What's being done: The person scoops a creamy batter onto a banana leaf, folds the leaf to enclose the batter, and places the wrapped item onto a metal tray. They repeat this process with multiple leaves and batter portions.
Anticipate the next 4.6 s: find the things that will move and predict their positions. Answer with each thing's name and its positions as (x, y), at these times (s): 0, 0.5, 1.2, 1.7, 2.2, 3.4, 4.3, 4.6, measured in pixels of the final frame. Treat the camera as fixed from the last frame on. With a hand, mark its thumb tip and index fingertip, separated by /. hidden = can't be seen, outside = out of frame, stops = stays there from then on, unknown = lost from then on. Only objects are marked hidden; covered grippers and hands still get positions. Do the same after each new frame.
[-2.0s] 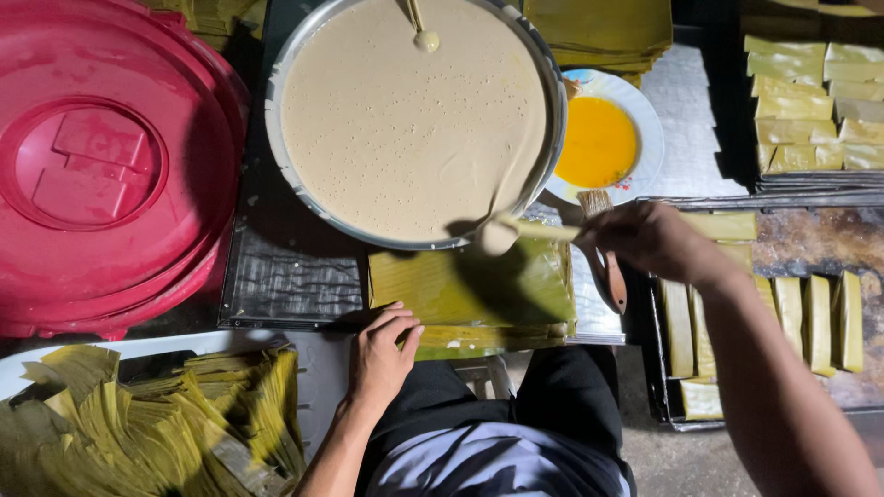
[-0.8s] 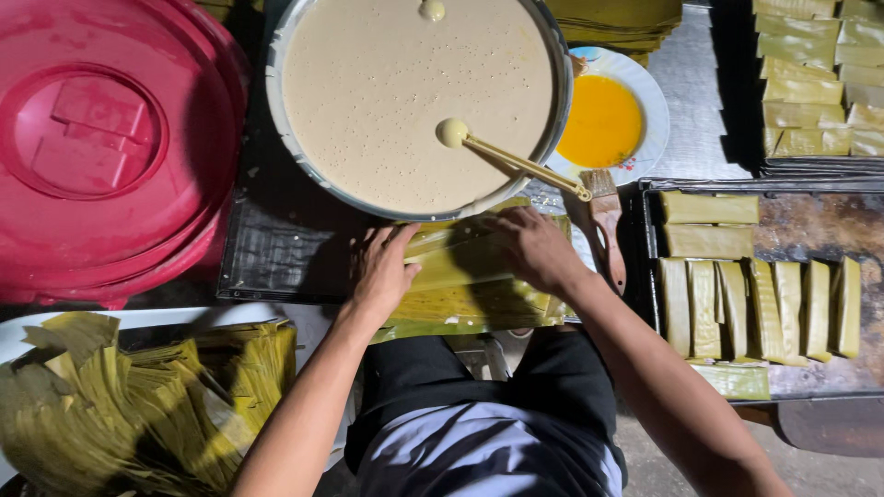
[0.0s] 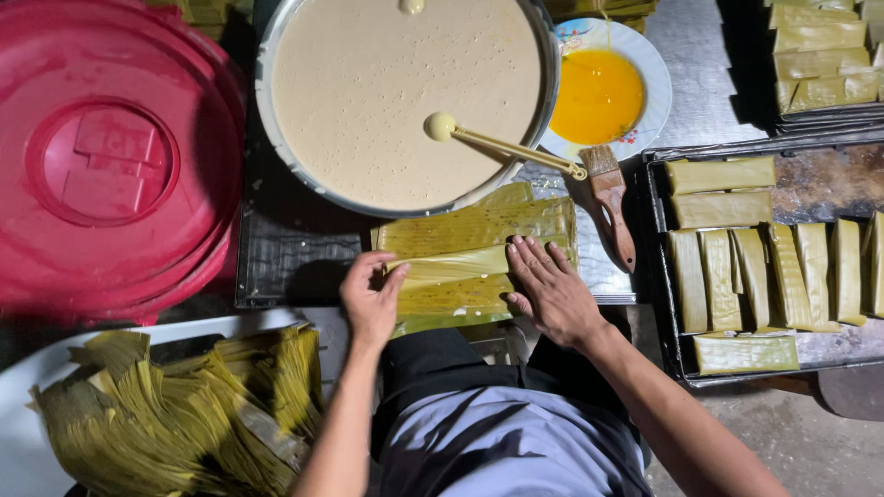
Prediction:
wooden-handled pastry brush: (610, 204) (610, 204) (610, 204) (610, 204) (610, 204) (622, 185) (615, 208) (611, 208)
banana leaf wrapper: (467, 265) (480, 265) (468, 259) (578, 261) outside outside hidden hidden
banana leaf wrapper: hidden hidden hidden (449, 264) (449, 264) (470, 262) stops
left hand: (408, 267)/(394, 255) (440, 265)/(420, 238) (441, 289)/(451, 263) (515, 284)/(517, 272) (626, 367)/(622, 333) (405, 311)/(406, 303) (419, 315)/(418, 306) (420, 320)/(422, 297)
right hand: (509, 296)/(514, 246) (517, 270)/(518, 245) (490, 274)/(485, 235) (616, 254)/(613, 250) outside/(877, 321) (614, 202)/(622, 183) (626, 235)/(628, 215) (555, 188)/(564, 168)

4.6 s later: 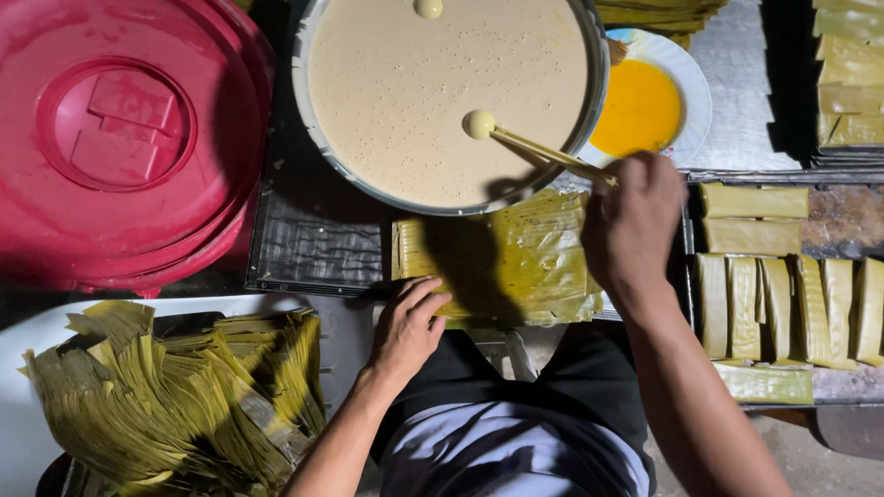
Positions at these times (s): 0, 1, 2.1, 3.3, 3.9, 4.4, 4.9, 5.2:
yellow plastic scoop: (539, 150) (614, 52) (539, 185) (556, 169) stops
banana leaf wrapper: (490, 262) (490, 270) (494, 266) (496, 259) (494, 272) (496, 267) (523, 268) (497, 272)
left hand: (445, 317)/(448, 294) (360, 324)/(333, 300) (437, 307)/(440, 298) (442, 262)/(446, 231) (449, 291)/(450, 277) (464, 259)/(456, 235) (496, 325)/(473, 260) (460, 304)/(476, 277)
right hand: (605, 192)/(618, 172) (653, 83)/(645, 59) (588, 216)/(569, 192) (587, 241)/(591, 234) (522, 293)/(531, 245) (526, 303)/(545, 253) (579, 264)/(594, 242) (520, 284)/(527, 254)

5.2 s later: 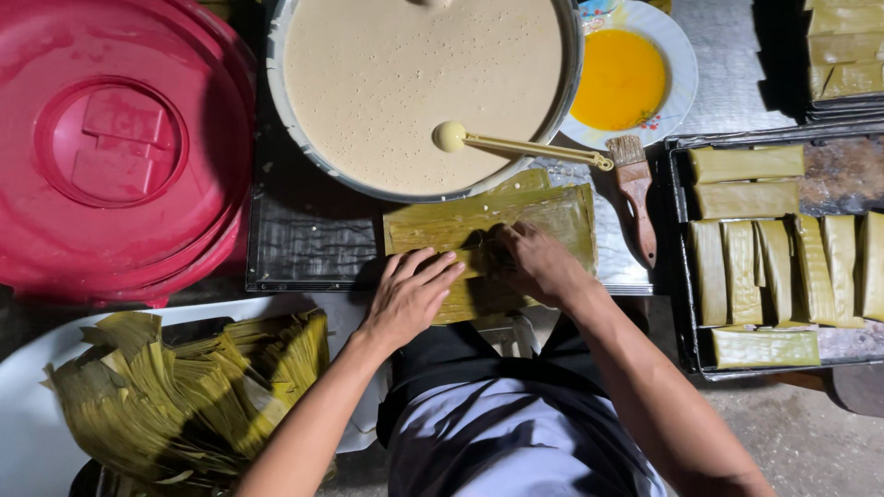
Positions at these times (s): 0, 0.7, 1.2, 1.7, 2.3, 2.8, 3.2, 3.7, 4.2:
wooden-handled pastry brush: (635, 195) (635, 195) (635, 195) (635, 195) (643, 181) (597, 202) (652, 145) (502, 288) (631, 190)
banana leaf wrapper: (478, 260) (629, 292) outside outside outside outside outside hidden hidden
banana leaf wrapper: hidden (427, 254) (427, 254) (427, 254) (481, 248) (477, 243) (484, 239) (482, 233) (488, 251)
left hand: (443, 294)/(456, 266) (493, 264)/(494, 260) (434, 252)/(434, 237) (429, 254)/(434, 240) (425, 313)/(434, 297) (435, 303)/(433, 296) stops
right hand: (501, 269)/(506, 239) (647, 281)/(642, 272) outside outside (628, 219)/(647, 191) (582, 242)/(603, 204) (654, 165)/(647, 151) (522, 313)/(504, 284) (605, 183)/(626, 167)

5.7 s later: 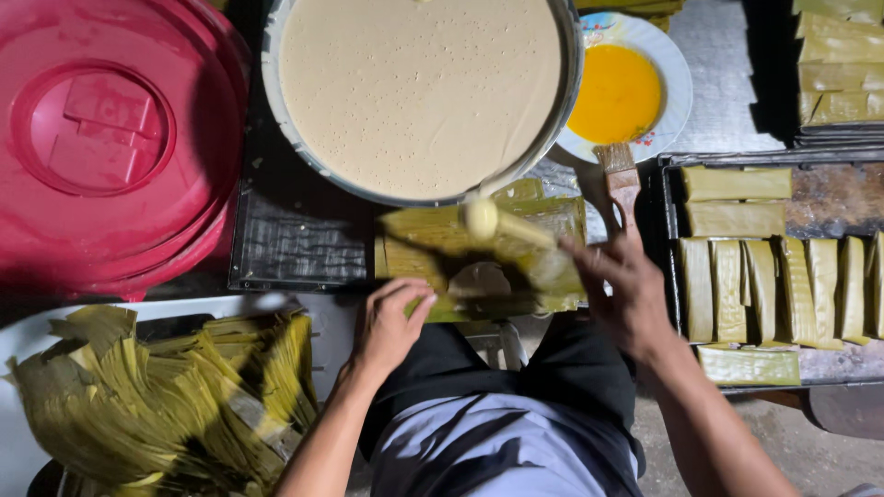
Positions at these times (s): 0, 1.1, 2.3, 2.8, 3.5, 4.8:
yellow plastic scoop: (529, 232) (534, 149) stops
banana leaf wrapper: (479, 266) (497, 267) (493, 255) (690, 324) outside outside
left hand: (431, 300)/(427, 294) (432, 274)/(425, 261) (458, 266)/(466, 253) (510, 271)/(525, 264) (380, 310)/(383, 292) (407, 288)/(414, 273)
right hand: (584, 275)/(563, 246) (526, 300)/(535, 249) (515, 281)/(517, 250) (681, 309)/(678, 294) outside outside

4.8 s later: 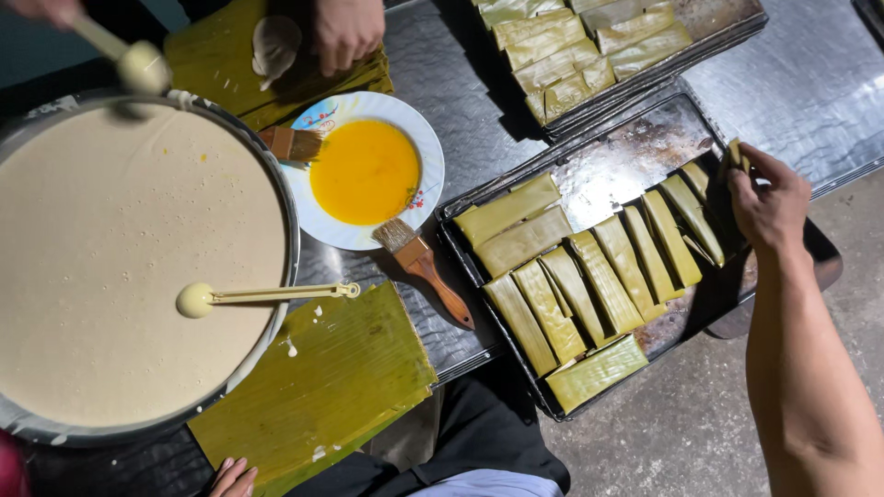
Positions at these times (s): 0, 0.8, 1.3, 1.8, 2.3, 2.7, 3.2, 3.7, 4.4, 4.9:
yellow plastic scoop: (268, 294) (268, 294) (268, 294) (268, 294) (268, 294) (268, 294) (275, 166) (351, 372) (258, 308) (287, 293)
wooden-handled pastry brush: (424, 271) (424, 271) (433, 271) (427, 224) (385, 401) (430, 280) (438, 268) stops
banana leaf wrapper: (736, 166) (737, 181) (761, 200) stops
banana leaf wrapper: (315, 387) (315, 387) (328, 399) (296, 406) (313, 392) (300, 408) (302, 401) (297, 402) (323, 398) (320, 382)
left hand: (273, 450)/(271, 432) (292, 458)/(290, 437) (271, 493)/(269, 473) (266, 483)/(263, 479) (274, 482)/(275, 467) (268, 486)/(265, 473) (271, 479)/(269, 469) (276, 480)/(270, 476) (276, 430)/(271, 425) (270, 405)/(262, 386)
right hand: (734, 172)/(741, 148) (730, 176)/(747, 142) (430, 321)/(423, 281) (427, 261)/(423, 247) (400, 421)/(408, 406) (395, 315)/(386, 289) (331, 192)/(299, 168) (410, 359)/(388, 353) (333, 336)/(285, 328) (352, 351)/(340, 335)

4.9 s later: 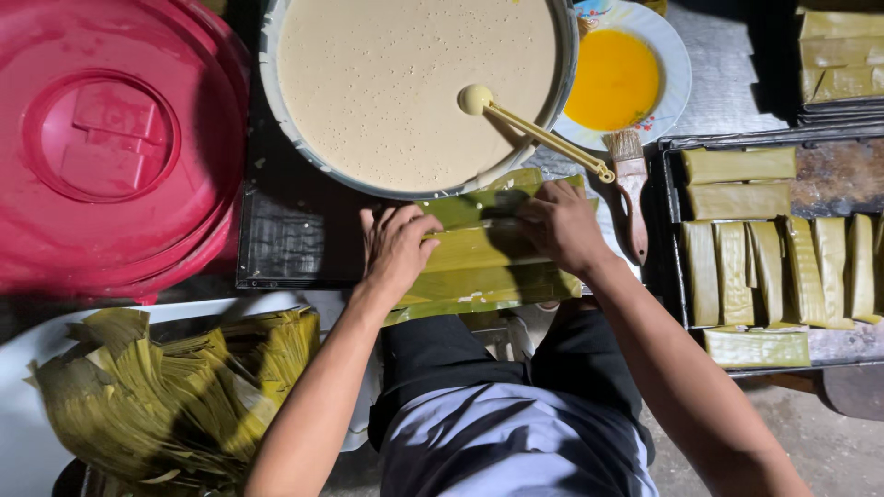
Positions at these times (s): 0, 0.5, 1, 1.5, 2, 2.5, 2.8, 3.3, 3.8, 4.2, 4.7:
wooden-handled pastry brush: (631, 191) (631, 191) (631, 191) (631, 191) (631, 191) (631, 191) (631, 191) (631, 191) (653, 174) (539, 277) (642, 179)
banana leaf wrapper: (483, 246) (488, 258) (513, 254) (516, 254) (496, 271) (785, 331) outside outside stops
left hand: (436, 244)/(436, 226) (417, 253)/(404, 241) (483, 262)/(445, 222) (461, 289)/(478, 259) (475, 240)/(483, 234) (501, 280)/(507, 256) (465, 298)/(468, 277) (448, 309)/(455, 295) (425, 306)/(431, 293) (433, 292)/(438, 281) (436, 295)/(436, 287)
right hand: (526, 232)/(522, 213) (526, 289)/(535, 241) (542, 267)/(547, 241) (556, 251)/(560, 234) (518, 291)/(518, 256) (830, 340)/(819, 331) outside outside (646, 198)/(652, 174) (568, 286)/(554, 258) (628, 227)/(631, 201)

